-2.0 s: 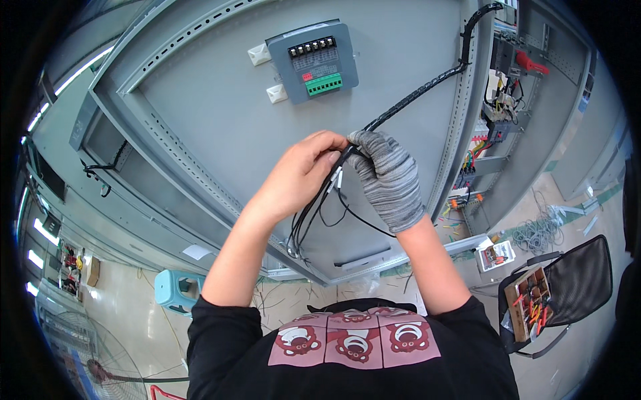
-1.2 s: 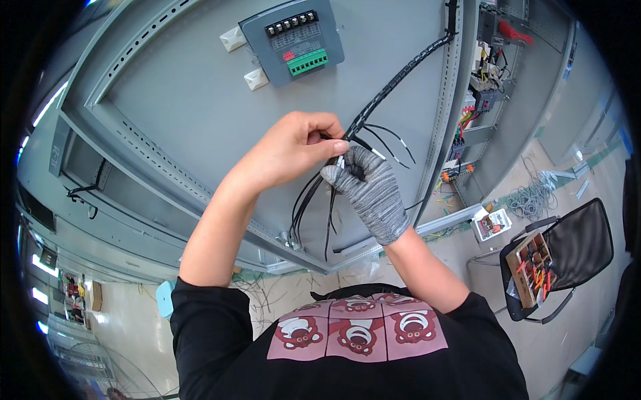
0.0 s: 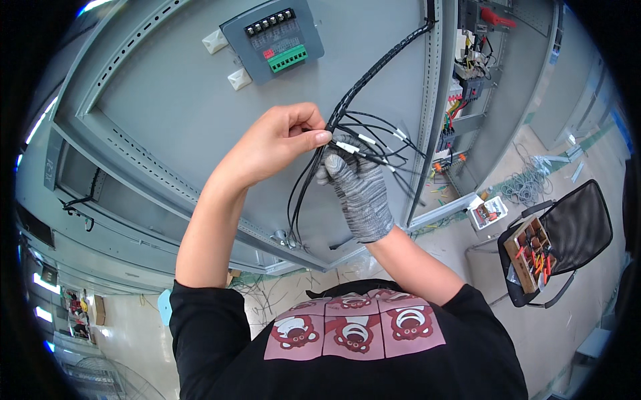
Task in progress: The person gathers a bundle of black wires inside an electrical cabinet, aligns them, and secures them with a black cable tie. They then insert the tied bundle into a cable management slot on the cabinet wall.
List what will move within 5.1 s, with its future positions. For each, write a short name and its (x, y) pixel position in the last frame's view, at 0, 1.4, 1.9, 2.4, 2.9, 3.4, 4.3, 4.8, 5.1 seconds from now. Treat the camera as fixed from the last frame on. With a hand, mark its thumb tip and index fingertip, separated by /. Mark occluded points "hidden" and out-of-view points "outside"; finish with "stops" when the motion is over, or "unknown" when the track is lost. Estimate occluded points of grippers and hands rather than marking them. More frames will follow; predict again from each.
black spiral-wrapped wire bundle: (335, 118) (332, 121) (347, 129) (342, 132) (353, 130) (350, 131) (344, 137) (350, 143) (345, 140)
left hand: (332, 137)/(316, 143) (314, 155)/(315, 146) (323, 167)/(323, 159) (333, 215)/(325, 211) (321, 165)/(333, 166) (327, 206)/(313, 203) (292, 186)/(291, 186) (303, 189)/(303, 183) (301, 210)/(296, 210)
right hand: (325, 159)/(322, 153) (327, 147)/(322, 145) (335, 147)/(324, 142) (326, 160)/(323, 153) (330, 168)/(332, 161) (329, 177)/(325, 167) (322, 185)/(319, 175) (321, 180)/(323, 177) (315, 191)/(314, 182)

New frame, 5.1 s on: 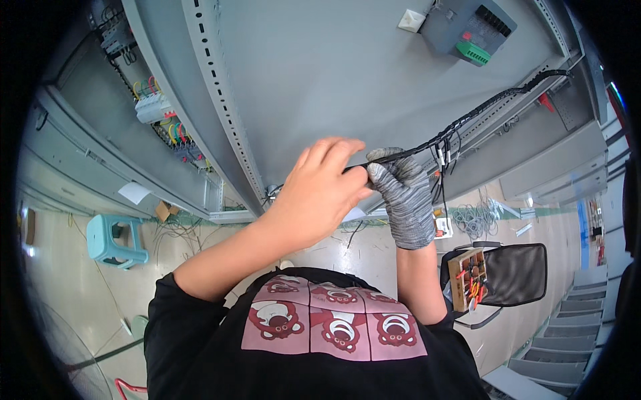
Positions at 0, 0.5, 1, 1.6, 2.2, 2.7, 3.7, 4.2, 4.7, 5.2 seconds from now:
black spiral-wrapped wire bundle: (439, 138) (443, 140) (441, 141) (446, 146) (443, 143) (440, 140) (443, 137) (444, 135) (425, 117) (405, 83)
left hand: (364, 184)/(355, 181) (348, 178)/(348, 174) (348, 202)/(338, 196) (356, 197)/(349, 199) (340, 188)/(338, 185) (339, 213)/(328, 210) (306, 188)/(311, 187) (303, 196)/(297, 189) (274, 181)/(279, 173) (255, 116)/(252, 110)
right hand: (371, 166)/(370, 156) (364, 176)/(367, 168) (356, 178)/(353, 169) (364, 196)/(361, 180) (360, 178)/(352, 176) (343, 186)/(340, 173) (325, 191)/(322, 178) (321, 178)/(318, 175) (296, 171)/(294, 166) (427, 160)/(424, 146)

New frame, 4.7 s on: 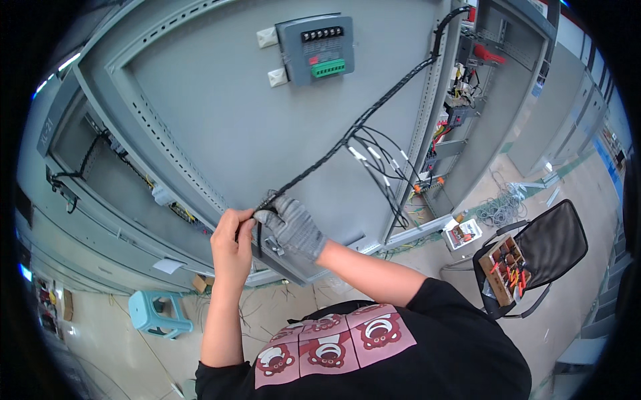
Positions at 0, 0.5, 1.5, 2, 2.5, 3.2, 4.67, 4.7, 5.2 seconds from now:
black spiral-wrapped wire bundle: (351, 133) (321, 115) (307, 87) (297, 78) (292, 78) (295, 98) (299, 76) stops
left hand: (249, 224)/(250, 217) (218, 181)/(216, 178) (271, 113)/(278, 110) (270, 77)/(269, 86) (271, 76)/(267, 85) (272, 104)/(278, 102) (270, 67)/(263, 66) (270, 67)/(263, 65) (275, 65)/(266, 62)
right hand: (261, 213)/(262, 210) (353, 168)/(349, 157) (360, 78)/(366, 70) (358, 73)/(361, 67) (340, 54)/(340, 44) (306, 100)/(301, 92) (264, 29)/(248, 29) (263, 28)/(247, 27) (271, 19)/(260, 20)

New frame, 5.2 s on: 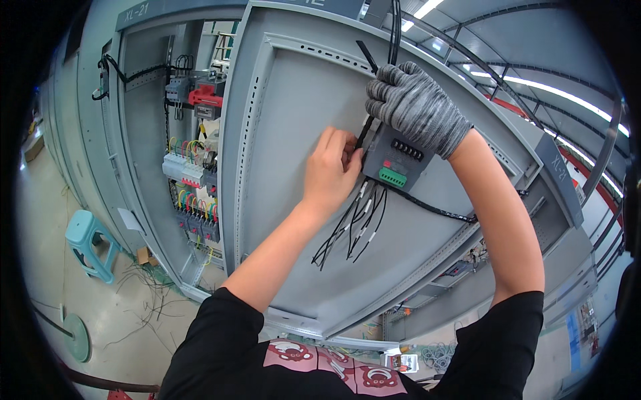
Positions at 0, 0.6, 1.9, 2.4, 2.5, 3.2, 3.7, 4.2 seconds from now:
left hand: (358, 151)/(353, 144) (371, 127)/(364, 126) (366, 119)/(365, 114) (367, 121)/(370, 108) (366, 122)/(369, 108) (359, 142)/(369, 116) (352, 172)/(363, 148) (348, 169)/(358, 132)
right hand: (387, 113)/(378, 106) (396, 103)/(382, 90) (379, 116)/(387, 111) (419, 130)/(417, 117) (427, 134)/(425, 124) (436, 150)/(432, 139) (440, 160)/(443, 144) (411, 200)/(412, 191)

